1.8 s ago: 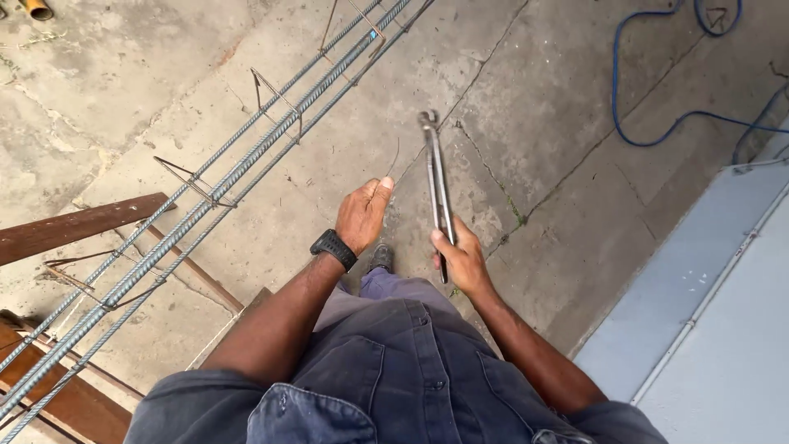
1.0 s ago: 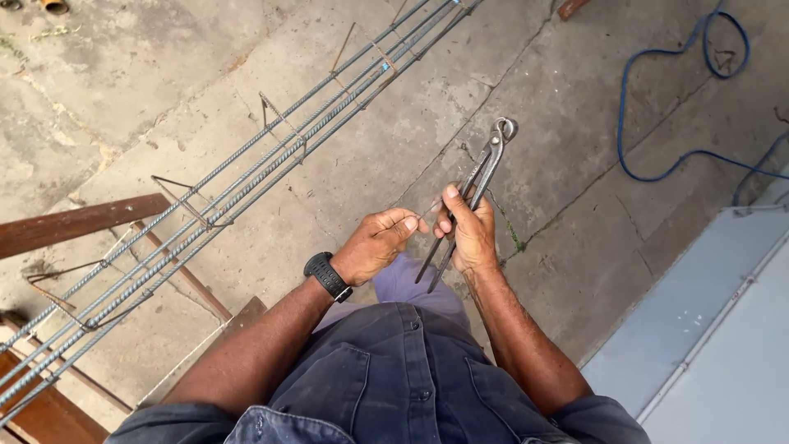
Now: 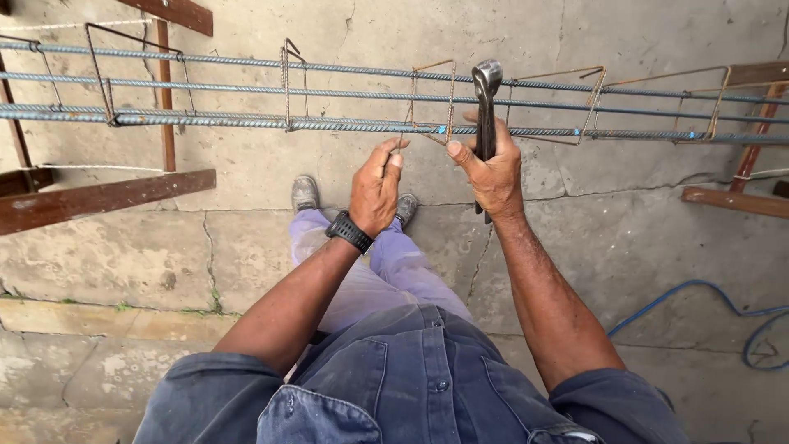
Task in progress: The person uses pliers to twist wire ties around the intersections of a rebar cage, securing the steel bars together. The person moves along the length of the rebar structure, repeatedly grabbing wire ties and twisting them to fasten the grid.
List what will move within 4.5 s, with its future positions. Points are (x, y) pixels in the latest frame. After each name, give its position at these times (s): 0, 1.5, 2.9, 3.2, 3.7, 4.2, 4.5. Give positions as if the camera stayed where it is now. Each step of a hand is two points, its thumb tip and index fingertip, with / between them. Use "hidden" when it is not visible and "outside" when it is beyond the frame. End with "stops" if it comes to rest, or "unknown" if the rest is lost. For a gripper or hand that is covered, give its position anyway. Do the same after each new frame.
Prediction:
long steel tying pliers: (486, 133) (495, 119) (494, 94) (482, 143) (475, 137) (491, 122) (490, 123)
thin wire tie: (402, 136) (440, 130) (440, 120) (445, 128) (448, 136) (442, 131) (444, 129)
left hand: (395, 153)/(406, 137) (438, 142)/(444, 144) (443, 128)/(437, 141) (445, 130)/(435, 144) (454, 141)/(441, 137) (448, 131)/(438, 130) (445, 130)/(436, 131)
right hand: (452, 142)/(469, 117) (446, 129)/(466, 125) (474, 81)/(453, 90) (454, 157)/(462, 151) (458, 143)/(465, 146) (462, 139)/(462, 132) (464, 122)/(457, 126)

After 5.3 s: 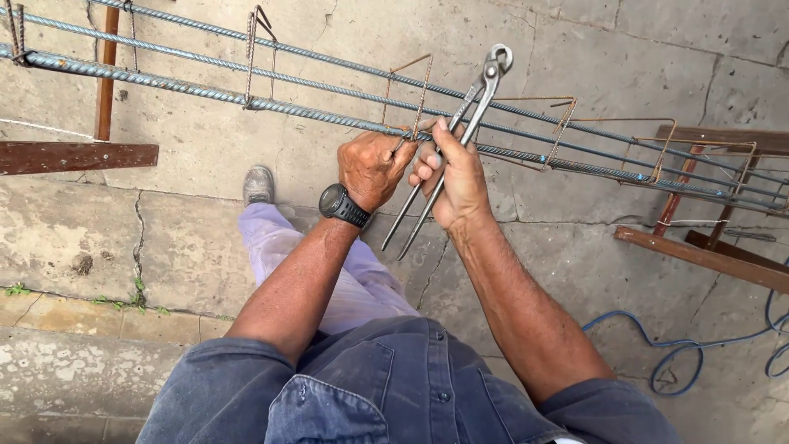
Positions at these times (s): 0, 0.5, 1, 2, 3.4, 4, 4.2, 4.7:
long steel tying pliers: (455, 146) (445, 139) (432, 132) (427, 114) (431, 267) (385, 244) (382, 244) (395, 207)
thin wire tie: (412, 137) (399, 152) (396, 148) (408, 132) (410, 151) (411, 148) (411, 146) (406, 140)
left hand: (415, 138)/(399, 156) (408, 154)/(412, 151) (392, 174)/(389, 159) (396, 155)/(382, 162) (397, 166)/(405, 151) (396, 175)/(403, 157) (397, 176)/(405, 156) (398, 193)/(397, 169)
right hand: (437, 123)/(423, 122) (407, 143)/(422, 134) (405, 141)/(420, 134) (408, 141)/(413, 135) (417, 299)/(410, 287) (380, 276)/(373, 245) (371, 271)/(346, 254) (365, 236)/(377, 245)

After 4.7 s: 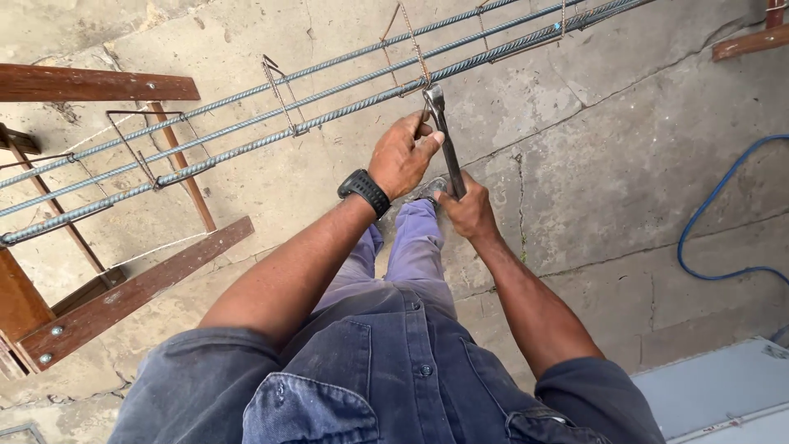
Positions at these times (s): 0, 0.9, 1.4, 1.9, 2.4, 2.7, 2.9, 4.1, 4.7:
long steel tying pliers: (448, 150) (451, 181) (452, 164) (449, 187) (451, 173) (455, 173) (459, 182) (471, 161) (465, 200)
thin wire tie: (427, 86) (425, 77) (407, 79) (408, 90) (436, 88) (426, 79) (424, 76) (404, 85) (406, 77)
left hand: (442, 136)/(431, 116) (468, 102)/(459, 136) (460, 91)/(454, 123) (460, 102)/(442, 138) (470, 115)/(462, 122) (483, 112)/(458, 127) (473, 119)/(460, 121) (458, 75)/(450, 107) (433, 133)/(437, 154)
right hand: (435, 191)/(450, 193) (428, 243)/(441, 246) (463, 210)/(469, 219) (451, 247)/(442, 242) (441, 238)/(452, 238) (446, 230)/(454, 240) (450, 248)/(464, 249) (490, 217)/(509, 209) (471, 250)/(481, 257)

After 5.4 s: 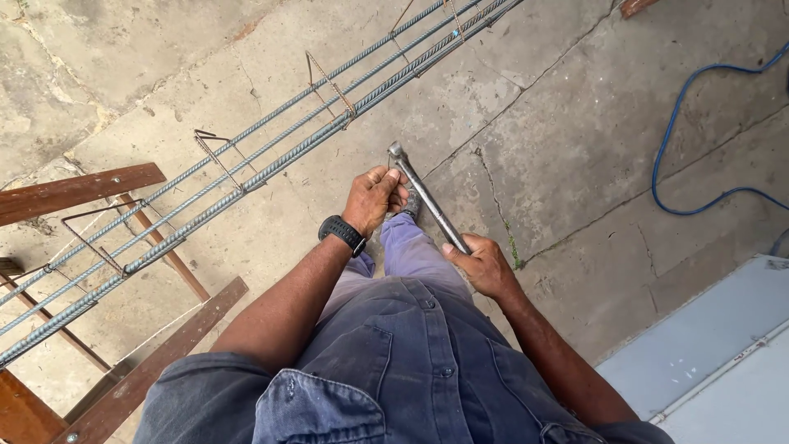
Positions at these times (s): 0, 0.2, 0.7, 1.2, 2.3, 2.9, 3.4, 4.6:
long steel tying pliers: (429, 201) (475, 190) (501, 193) (590, 95) outside outside outside outside
thin wire tie: (390, 170) (398, 156) (466, 204) hidden outside outside stops
left hand: (396, 171)/(406, 180) (405, 159)/(413, 168) (465, 216)/(470, 223) (539, 101)/(528, 107) outside outside outside outside
right hand: (442, 245)/(456, 263) (472, 247)/(477, 267) (477, 196)/(478, 186) (567, 96)/(569, 111) outside outside outside outside

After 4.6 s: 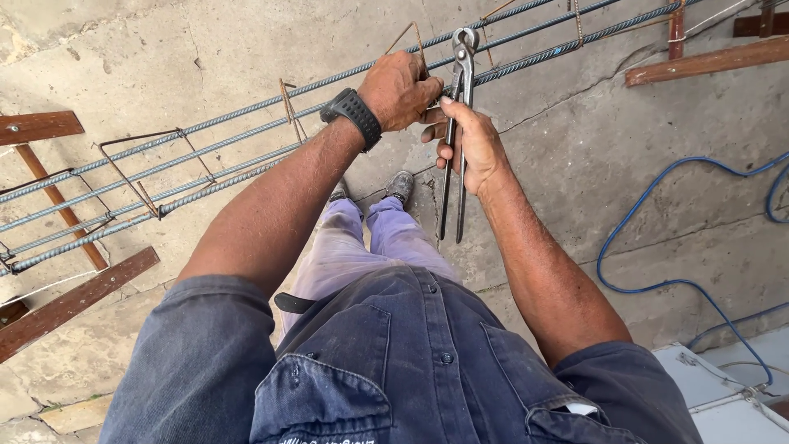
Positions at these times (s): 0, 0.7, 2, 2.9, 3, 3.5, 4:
long steel tying pliers: (457, 130) (456, 125) (493, 135) (440, 109) (456, 133) (451, 143) (450, 143)
left hand: (435, 83)/(405, 94) (436, 84)/(423, 104) (425, 97)/(420, 98) (426, 94)/(427, 105) (433, 96)/(438, 98) (431, 100)/(426, 99) (436, 99)/(422, 100)
right hand: (444, 101)/(429, 114) (444, 92)/(433, 120) (457, 139)/(468, 134) (428, 120)/(438, 132) (435, 120)/(444, 137) (437, 127)/(440, 127) (436, 132)/(450, 128)

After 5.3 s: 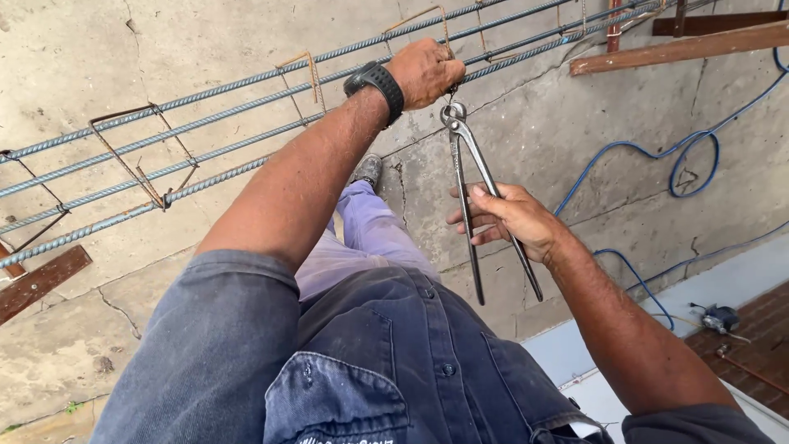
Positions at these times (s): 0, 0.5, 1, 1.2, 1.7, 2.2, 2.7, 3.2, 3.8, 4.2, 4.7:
long steel tying pliers: (481, 197) (471, 191) (467, 187) (473, 186) (483, 197) (474, 182) (462, 184) (479, 184) (497, 177) stops
left hand: (449, 73)/(434, 70) (457, 71)/(432, 75) (452, 77)/(441, 79) (471, 51)/(432, 80) (485, 171)/(479, 167) (473, 168)/(465, 170) (480, 199)/(474, 192) (484, 193)/(480, 193) (517, 201)/(505, 197) (520, 198)/(521, 192) (494, 204)/(490, 205)
right hand: (471, 189)/(450, 194) (467, 174)/(446, 185) (451, 167)/(448, 190) (453, 171)/(464, 195) (466, 206)/(471, 210) (498, 209)/(483, 233) (477, 207)/(454, 236) (469, 249)/(485, 250) (510, 241)/(530, 222) (493, 247)/(513, 241) (497, 231)/(521, 220)

